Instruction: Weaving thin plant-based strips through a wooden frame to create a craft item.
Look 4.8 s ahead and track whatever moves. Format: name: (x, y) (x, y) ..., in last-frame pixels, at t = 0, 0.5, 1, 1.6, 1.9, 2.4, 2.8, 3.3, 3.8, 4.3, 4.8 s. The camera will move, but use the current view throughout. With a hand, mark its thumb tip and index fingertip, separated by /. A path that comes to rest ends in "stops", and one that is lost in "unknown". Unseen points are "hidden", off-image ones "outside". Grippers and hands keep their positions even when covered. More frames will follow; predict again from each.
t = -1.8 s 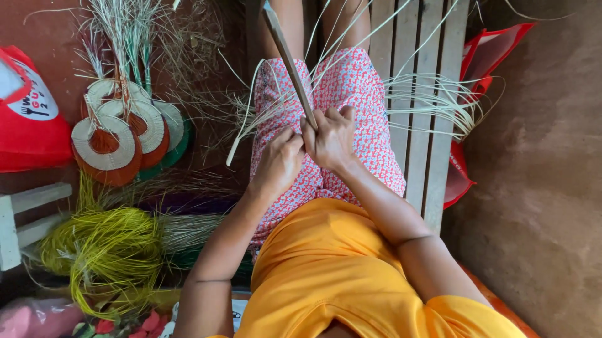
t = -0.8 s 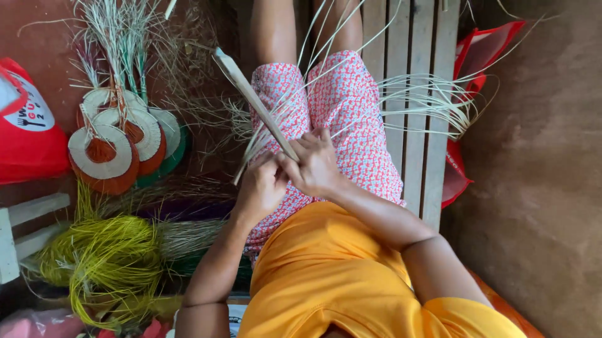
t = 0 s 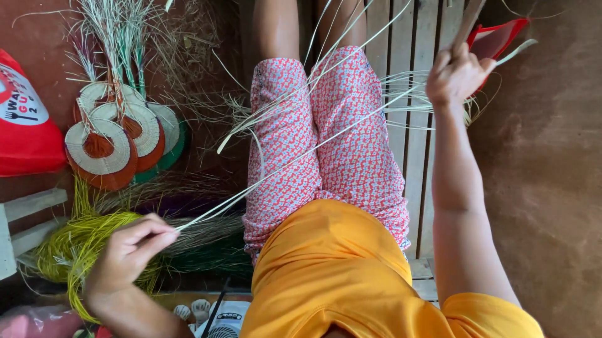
flat wooden stick: (468, 23) (264, 81) (260, 96) (431, 29) (503, 25) (288, 108) (378, 43) (492, 26) (489, 37) (403, 50) (340, 58)
long pale plant strip: (318, 146) (215, 177) (214, 181) (315, 180) (262, 214) (244, 196) (290, 205) (202, 211) (148, 144) hidden hidden
small bunch of pale plant strips: (306, 84) (306, 84) (306, 84) (306, 84) (306, 84) (306, 84) (306, 84) (306, 84) (306, 84) (250, 56) (267, 66)
left hand: (172, 237)/(182, 239) (289, 167)/(288, 146) (296, 168)/(287, 173) (273, 226)/(260, 232) (239, 234)/(229, 241) (311, 180)/(302, 193) (278, 225)/(280, 233) (34, 337)/(30, 312) (54, 196)/(53, 186) (249, 126)/(246, 124) (269, 130)/(268, 131)
right hand: (445, 47)/(449, 56) (283, 135)/(294, 140) (284, 144)/(294, 150) (421, 56)/(416, 60) (485, 43)/(480, 50) (300, 156)/(310, 162) (364, 78)/(366, 80) (465, 62)/(463, 67) (454, 54)/(451, 61) (370, 93)/(368, 112) (316, 108)/(311, 110)

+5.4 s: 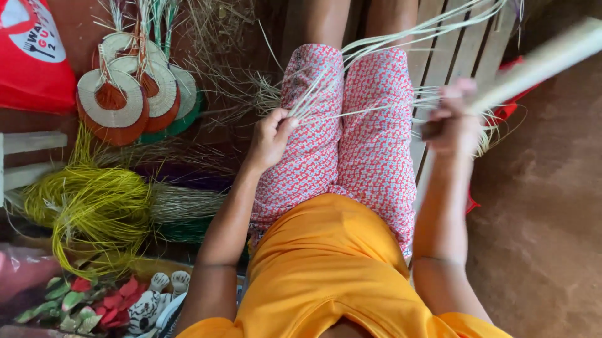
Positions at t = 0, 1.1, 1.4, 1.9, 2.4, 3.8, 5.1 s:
flat wooden stick: (522, 80) (560, 126) (348, 51) (326, 54) (270, 75) (309, 62) (427, 60)
small bunch of pale plant strips: (362, 49) (380, 64) (390, 69) (390, 59) (371, 45) (412, 73) (378, 93)
left hand: (295, 122)/(295, 122) (306, 124)/(299, 132) (310, 129)/(306, 135) (312, 139)/(307, 143) (313, 136)/(315, 139) (313, 146)/(310, 159) (252, 134)/(245, 106)
right hand: (452, 96)/(462, 93) (508, 131)/(501, 142) (343, 102)/(346, 119) (334, 106)/(348, 117) (305, 115)/(319, 115) (331, 120)/(331, 128) (413, 80)/(410, 88)

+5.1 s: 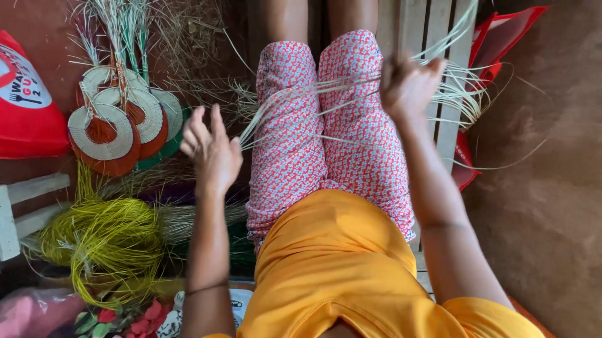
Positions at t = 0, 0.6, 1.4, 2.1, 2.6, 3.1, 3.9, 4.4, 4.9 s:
flat wooden stick: (403, 38) (321, 28) (436, 17) (295, 48) (388, 25) (332, 47) (335, 27) (437, 15) (422, 28)
long pale plant strip: hidden (327, 102) (340, 118) (311, 139) (289, 139) (326, 115) (289, 123) (320, 130) (300, 124)
left hand: (239, 140)/(228, 114) (322, 115)/(324, 116) (275, 164)/(275, 167) (303, 149)/(300, 159) (210, 192)/(212, 196) (326, 121)/(327, 120) (330, 110)/(333, 114) (234, 180)/(237, 181) (283, 136)/(283, 137)
right hand: (392, 61)/(390, 69) (331, 86)/(338, 90) (424, 30)/(424, 44) (308, 94)/(318, 104) (377, 43)/(386, 55) (337, 89)/(343, 90) (339, 69)/(343, 73) (427, 44)/(421, 54) (411, 62)/(416, 63)

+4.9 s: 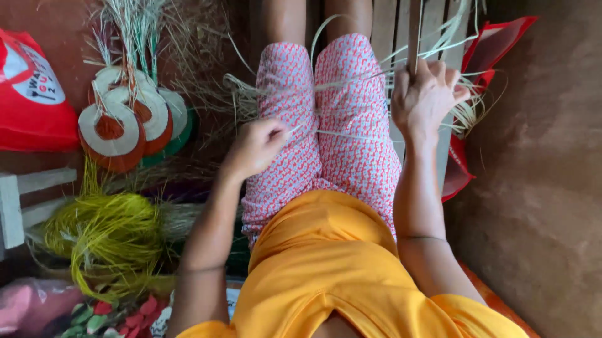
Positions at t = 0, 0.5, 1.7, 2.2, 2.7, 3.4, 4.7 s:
flat wooden stick: (415, 36) (301, 63) (301, 63) (402, 41) (552, 32) (447, 21) (558, 66)
small bunch of pale plant strips: (334, 84) (334, 84) (334, 84) (334, 84) (334, 84) (334, 84) (314, 35)
long pale plant strip: (299, 127) (302, 132) (313, 147) (343, 145) (295, 178) (226, 225) hidden
left hand: (282, 137)/(282, 138) (311, 135)/(312, 137) (310, 144)/(311, 141) (319, 173)/(314, 183) (261, 188)/(266, 193) (305, 178)/(307, 186) (231, 93)/(226, 79)
right hand: (405, 68)/(410, 69) (307, 117)/(316, 130) (327, 117)/(333, 119) (392, 72)/(394, 77) (502, 50)/(506, 47) (398, 94)/(391, 99) (523, 91)/(528, 99)

